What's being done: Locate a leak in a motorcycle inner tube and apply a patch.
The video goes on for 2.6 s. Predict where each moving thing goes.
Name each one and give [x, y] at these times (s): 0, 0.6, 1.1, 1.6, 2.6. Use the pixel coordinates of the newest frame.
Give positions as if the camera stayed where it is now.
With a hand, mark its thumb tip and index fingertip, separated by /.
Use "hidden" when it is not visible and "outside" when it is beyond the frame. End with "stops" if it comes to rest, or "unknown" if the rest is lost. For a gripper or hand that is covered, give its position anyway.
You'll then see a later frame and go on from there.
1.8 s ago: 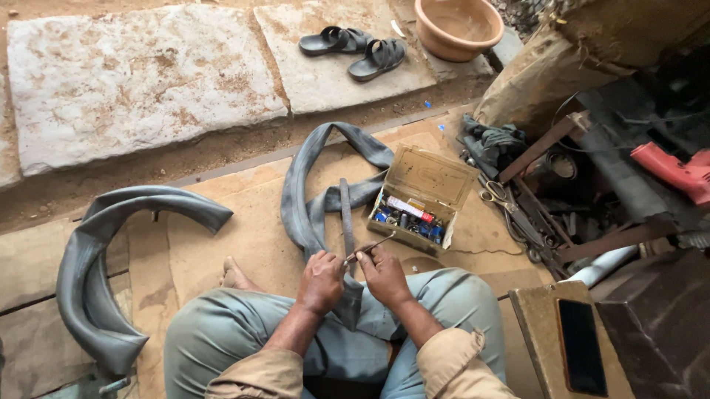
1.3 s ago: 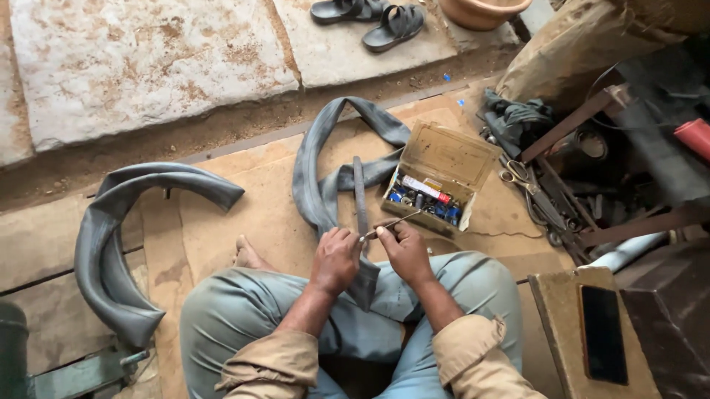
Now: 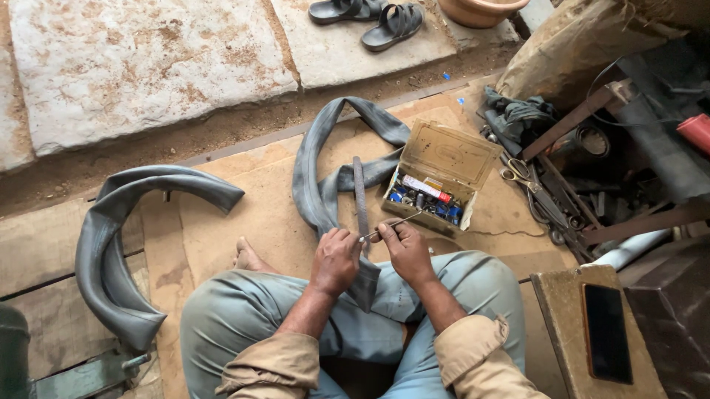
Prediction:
left hand: [363, 244]/[360, 243] [361, 247]/[359, 248] [360, 247]/[357, 248] [356, 242]/[359, 233] [348, 226]/[345, 223]
right hand: [382, 226]/[377, 231] [378, 229]/[377, 241] [375, 232]/[375, 243] [379, 229]/[374, 236] [395, 218]/[388, 222]

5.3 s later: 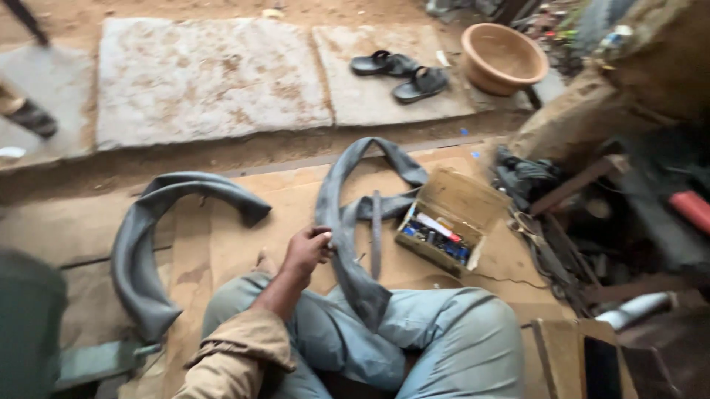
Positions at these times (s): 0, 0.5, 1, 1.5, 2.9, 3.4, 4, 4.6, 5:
thin metal pick tool: hidden [374, 276] [376, 266] [374, 263] [351, 258] [351, 257] [351, 255] [346, 253] [345, 251]
small white patch backing piece: [330, 242] [328, 228] [341, 238] stops
left hand: [328, 235]/[331, 231] [331, 229]/[333, 231] [342, 238]/[344, 237] [340, 235]/[343, 242] [336, 233]/[343, 239] stops

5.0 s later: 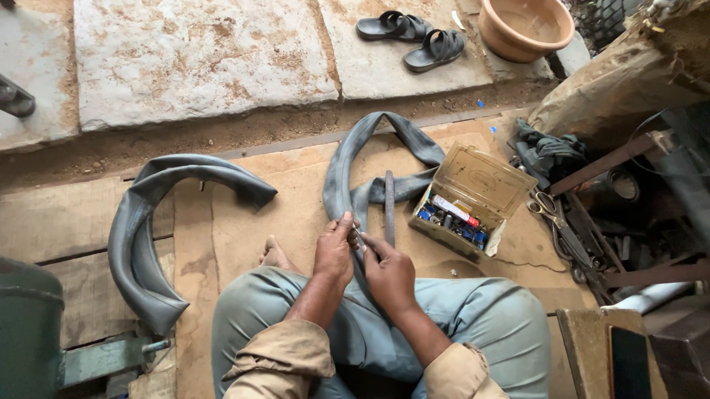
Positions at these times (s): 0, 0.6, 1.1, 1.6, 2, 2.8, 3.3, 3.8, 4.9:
thin metal pick tool: [361, 239] [358, 235] [359, 235] [365, 238] [367, 238] [369, 240] [422, 243] [402, 246] [380, 240]
small white patch backing piece: [354, 225] [353, 226] [354, 227] [355, 224] [355, 222] [355, 224] [363, 223] [389, 237] hidden
left hand: [346, 213]/[354, 224] [345, 215]/[351, 225] [347, 214]/[354, 224] [348, 213]/[355, 223] [350, 214]/[355, 226] [349, 214]/[354, 226] [369, 227]/[370, 232] [393, 243]/[384, 244] [370, 261]/[367, 245]
right hand: [366, 247]/[363, 235] [362, 249]/[358, 234] [364, 249]/[360, 233] [371, 252]/[370, 236] [375, 250]/[369, 240] [377, 247]/[370, 236] [429, 250]/[430, 243] [411, 241]/[409, 233] [460, 230]/[459, 224]

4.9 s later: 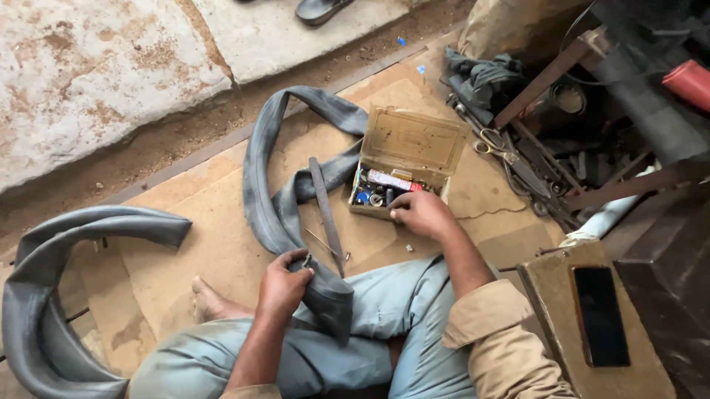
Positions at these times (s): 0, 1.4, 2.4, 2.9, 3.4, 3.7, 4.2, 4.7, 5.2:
left hand: [310, 271]/[305, 252] [299, 265]/[301, 254] [296, 264]/[298, 253] [289, 260]/[285, 236] [278, 247]/[271, 224] [263, 238]/[253, 221] [257, 239]/[257, 222] [255, 236]/[256, 228] [246, 235]/[256, 233]
right hand: [396, 208]/[395, 201] [406, 200]/[394, 199] [415, 193]/[411, 177] [393, 194]/[393, 181] [318, 285]/[322, 264] [308, 310]/[315, 281] [314, 294]/[311, 287] [312, 287]/[311, 279] [311, 283]/[310, 277]

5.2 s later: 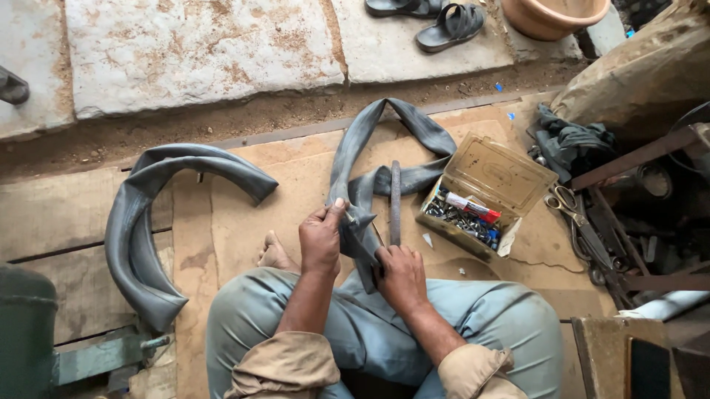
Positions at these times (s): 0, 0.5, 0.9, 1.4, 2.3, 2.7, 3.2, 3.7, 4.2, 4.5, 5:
grey looped inner tube: [349, 192] [356, 187] [361, 184] [362, 184] [362, 186] [363, 185] [363, 185] [361, 184] [368, 189] [361, 190] [358, 188]
left hand: [340, 201]/[347, 203] [363, 208]/[367, 205] [382, 221]/[384, 216] [381, 219]/[381, 213] [369, 220]/[374, 211] [367, 220]/[372, 211] [367, 221]/[372, 211] [385, 221]/[381, 223] [377, 218]/[377, 231] [370, 215]/[377, 228] [366, 215]/[374, 224]
right hand: [375, 265]/[378, 259] [387, 241]/[383, 229] [392, 235]/[388, 231] [397, 231]/[398, 232] [398, 229]/[397, 230] [396, 229]/[396, 229] [395, 230]/[395, 230] [392, 231]/[394, 231] [385, 231]/[380, 228] stops

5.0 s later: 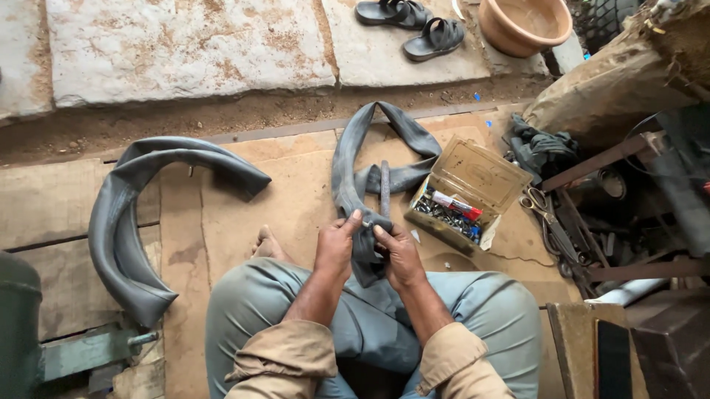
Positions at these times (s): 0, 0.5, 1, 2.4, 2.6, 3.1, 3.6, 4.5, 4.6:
grey looped inner tube: [349, 186] [351, 184] [352, 184] [367, 183] [367, 180] [364, 181] [358, 181] stops
left hand: [357, 212]/[364, 220] [358, 213]/[365, 219] [370, 212]/[374, 219] [381, 216]/[372, 223] [378, 217]/[378, 226] [371, 215]/[378, 228] [366, 214]/[378, 227] [369, 214]/[374, 228] [372, 214]/[374, 226]

